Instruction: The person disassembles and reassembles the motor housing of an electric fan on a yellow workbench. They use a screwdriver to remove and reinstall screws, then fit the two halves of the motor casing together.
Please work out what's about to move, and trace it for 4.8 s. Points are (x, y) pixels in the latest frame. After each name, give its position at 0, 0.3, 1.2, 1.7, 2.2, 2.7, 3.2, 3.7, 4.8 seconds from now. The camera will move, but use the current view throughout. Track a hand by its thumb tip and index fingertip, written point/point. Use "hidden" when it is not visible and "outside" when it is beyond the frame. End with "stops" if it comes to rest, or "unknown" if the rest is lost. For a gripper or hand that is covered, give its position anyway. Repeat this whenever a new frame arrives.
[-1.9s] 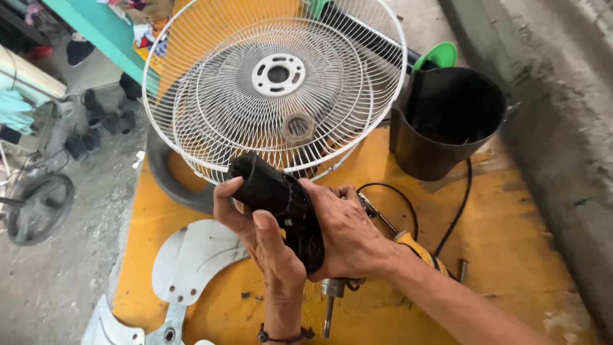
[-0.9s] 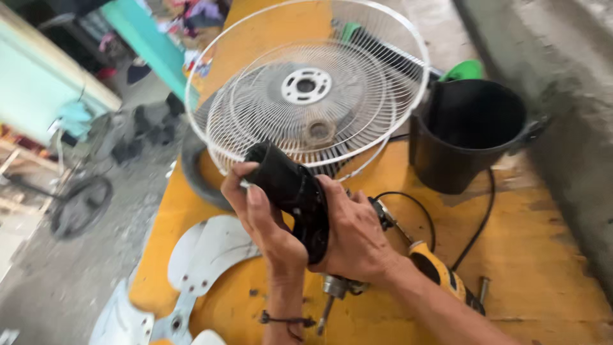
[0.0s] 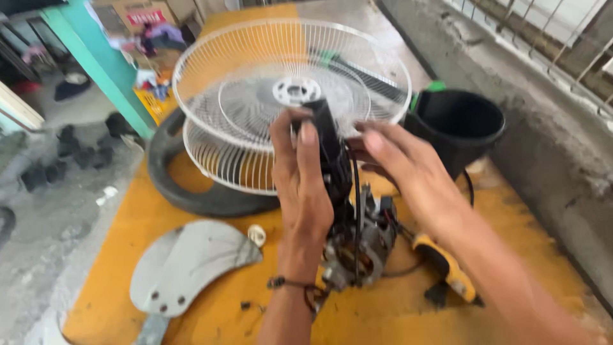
fan motor with black plastic neck: (345, 211) (348, 215) (353, 213) (351, 222) (359, 218) (359, 222) (362, 216) (367, 219) (353, 222)
left hand: (308, 124)/(310, 115) (305, 138)/(313, 120) (309, 149)/(301, 107) (305, 148)/(314, 132) (326, 146)/(323, 118) (359, 146)/(329, 110) (360, 152)/(327, 110) (361, 161)/(318, 115) (363, 158)/(310, 104)
right hand: (373, 142)/(361, 135) (326, 131)/(336, 99) (303, 97)/(295, 107) (314, 94)/(305, 117) (333, 94)/(317, 118) (342, 106)/(330, 120) (345, 109)/(333, 118) (352, 107)/(333, 119) (341, 125)/(336, 121)

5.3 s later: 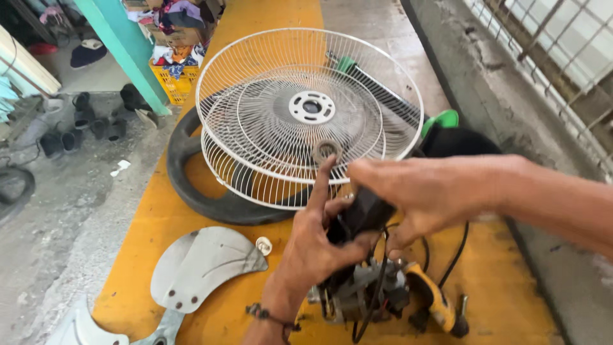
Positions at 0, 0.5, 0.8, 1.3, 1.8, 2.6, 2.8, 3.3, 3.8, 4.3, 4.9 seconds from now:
fan motor with black plastic neck: (359, 268) (343, 284) (348, 302) (335, 282) (340, 287) (315, 335) (361, 336) (383, 317) (342, 307) (311, 310) (292, 313)
long metal bolt: (463, 306) (463, 306) (463, 306) hidden hidden hidden hidden hidden hidden (381, 277) (358, 273)
left hand: (367, 243)/(325, 159) (348, 260)/(303, 170) (350, 281)/(324, 227) (346, 288)/(334, 243) (349, 298)/(350, 240) outside/(364, 236) outside/(382, 242) (469, 329)/(460, 294) (288, 318)/(292, 314) (261, 331)/(259, 341) (255, 334)/(245, 344)
right hand: (379, 255)/(368, 198) (370, 268)/(352, 229) (375, 294)/(361, 242) (378, 287)/(374, 247) (371, 297)/(375, 254) outside/(379, 321) outside (478, 342)/(441, 322) (465, 319)/(453, 301) (391, 292)/(393, 279) (369, 292)/(359, 265)

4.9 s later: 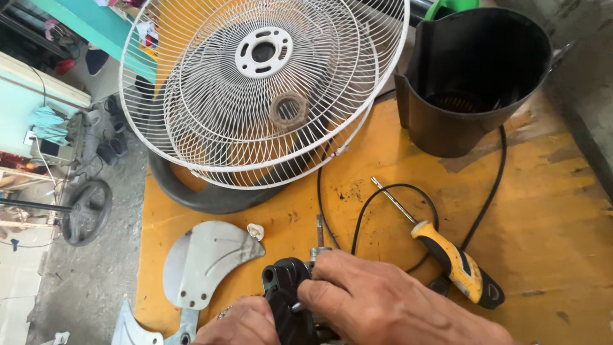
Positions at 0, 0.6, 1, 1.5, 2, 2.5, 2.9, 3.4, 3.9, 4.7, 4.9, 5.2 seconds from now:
fan motor with black plastic neck: (292, 307) (280, 307) (280, 303) (273, 299) (274, 309) (276, 324) (258, 342) outside outside outside stops
long metal bolt: (299, 307) (284, 303) (288, 304) (300, 274) (292, 306) (292, 308) (273, 315) (278, 304) hidden hidden hidden hidden
left hand: (248, 342)/outside outside (198, 342)/outside outside unknown
right hand: (324, 321)/(305, 290) (294, 309)/(296, 293) (315, 315)/(304, 294) (314, 282)/(311, 268) (300, 304)/(310, 293) (302, 312)/(306, 301) (291, 327)/(288, 316) (287, 314)/(295, 298) (287, 326)/(285, 309) (279, 326)/(286, 305) (289, 321)/(284, 306) (271, 312)/(288, 333)

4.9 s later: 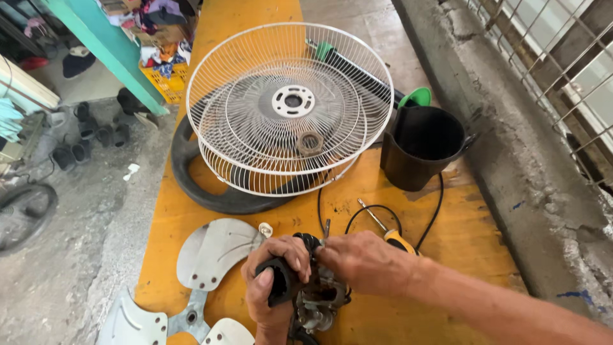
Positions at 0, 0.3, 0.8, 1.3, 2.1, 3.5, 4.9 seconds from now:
right hand: (330, 266)/(324, 258) (318, 260)/(329, 273) (330, 274)/(335, 258) (320, 253)/(332, 271) (329, 266)/(323, 253) (329, 263)/(322, 255) (328, 261)/(333, 258)

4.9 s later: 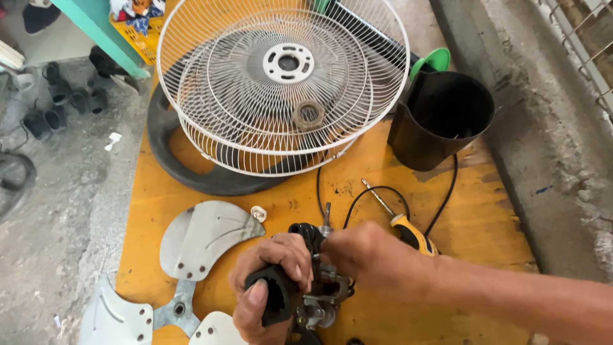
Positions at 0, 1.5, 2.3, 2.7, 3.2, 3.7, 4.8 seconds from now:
yellow and black screwdriver: (407, 231) (407, 231) (408, 233) (449, 236) (434, 219) (427, 219) (426, 216)
right hand: (328, 259)/(334, 256) (370, 229)/(388, 241) (418, 251)/(420, 226) (472, 259)/(459, 226) (462, 247)/(447, 217) (467, 245)/(448, 215) (468, 237)/(451, 209)

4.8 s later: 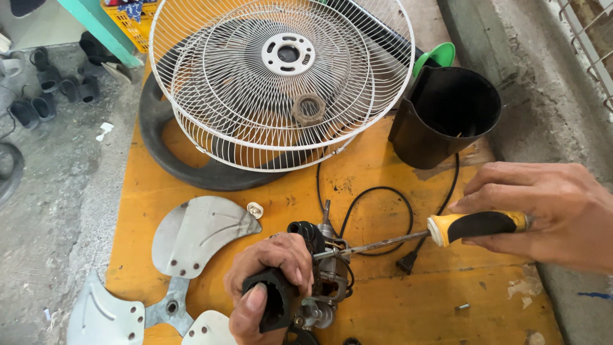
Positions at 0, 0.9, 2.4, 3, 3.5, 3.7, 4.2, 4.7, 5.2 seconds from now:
fan motor with black plastic neck: (308, 286) (306, 284) (288, 297) (288, 291) stops
yellow and black screwdriver: (450, 228) (451, 230) (449, 275) (449, 282) (451, 281) (448, 291) (450, 290) (448, 285) (449, 282)
long metal bolt: (328, 254) (326, 255) (318, 271) (317, 263) (317, 263) (310, 271) (314, 265) (313, 265) (313, 270)
left hand: (259, 295)/(293, 277) (253, 289)/(290, 275) (242, 282)/(284, 271) (242, 276)/(281, 268) stops
right hand: (475, 241)/(459, 211) (474, 257)/(447, 216) (470, 316)/(458, 265) (477, 316)/(470, 283) (472, 302)/(461, 284) (481, 333)/(460, 290) (476, 321)/(462, 288) (479, 306)/(455, 276) (480, 312)/(453, 262)

